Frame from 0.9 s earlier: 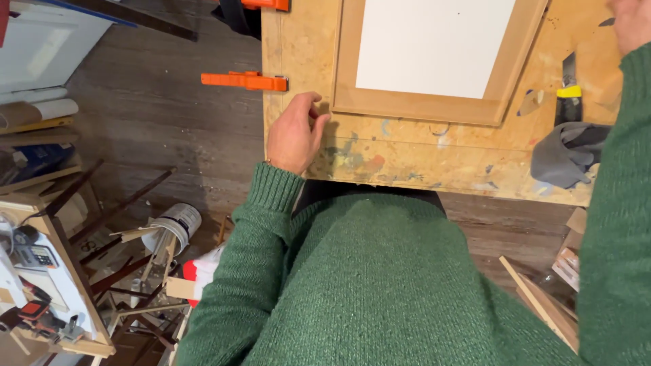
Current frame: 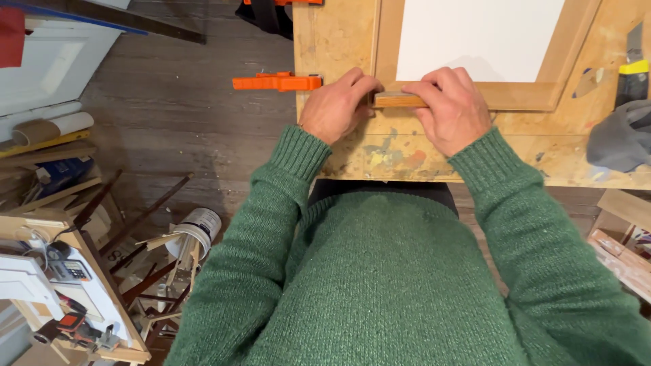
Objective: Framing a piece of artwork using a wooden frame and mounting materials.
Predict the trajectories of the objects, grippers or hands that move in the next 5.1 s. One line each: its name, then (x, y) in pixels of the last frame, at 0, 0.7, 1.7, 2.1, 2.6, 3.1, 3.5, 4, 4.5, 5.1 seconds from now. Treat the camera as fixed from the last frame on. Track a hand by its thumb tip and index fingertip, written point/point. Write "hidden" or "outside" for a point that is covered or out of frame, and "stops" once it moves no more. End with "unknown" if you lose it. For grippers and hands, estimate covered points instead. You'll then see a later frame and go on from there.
small flat wooden block: (405, 100) (403, 98) (532, 86) (534, 83) (430, 99) (406, 115) (383, 126) (409, 173) (587, 44) outside
left hand: (372, 109)/(376, 88) (377, 117)/(385, 68) (496, 91)/(500, 77) (496, 88)/(498, 79) (418, 113)/(408, 93) (399, 128)/(386, 111) (380, 137)/(366, 125) (405, 189)/(397, 158) (377, 150)/(354, 161) (358, 7)/outside
right hand: (419, 111)/(410, 90) (439, 115)/(476, 66) (521, 104)/(532, 76) (522, 107)/(544, 69) (540, 73)/(553, 76) (545, 53)/(556, 57) (535, 100)/(551, 102) (437, 159)/(445, 128) (588, 68)/(593, 60) outside

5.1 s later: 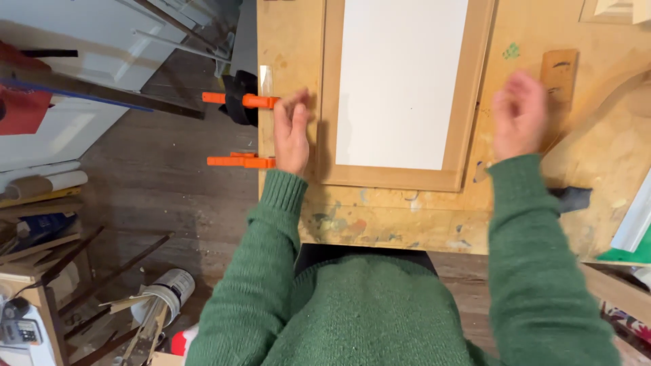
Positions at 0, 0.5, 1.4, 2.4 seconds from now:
wooden picture frame with artwork: (400, 76) (400, 76) (419, 69) (413, 84)
left hand: (299, 106)/(300, 94) (289, 79)/(294, 65) (254, 89)/(285, 69) (297, 129)/(312, 100)
right hand: (505, 92)/(521, 74) (514, 78)/(488, 64) (606, 86)/(592, 74) (519, 123)/(514, 96)

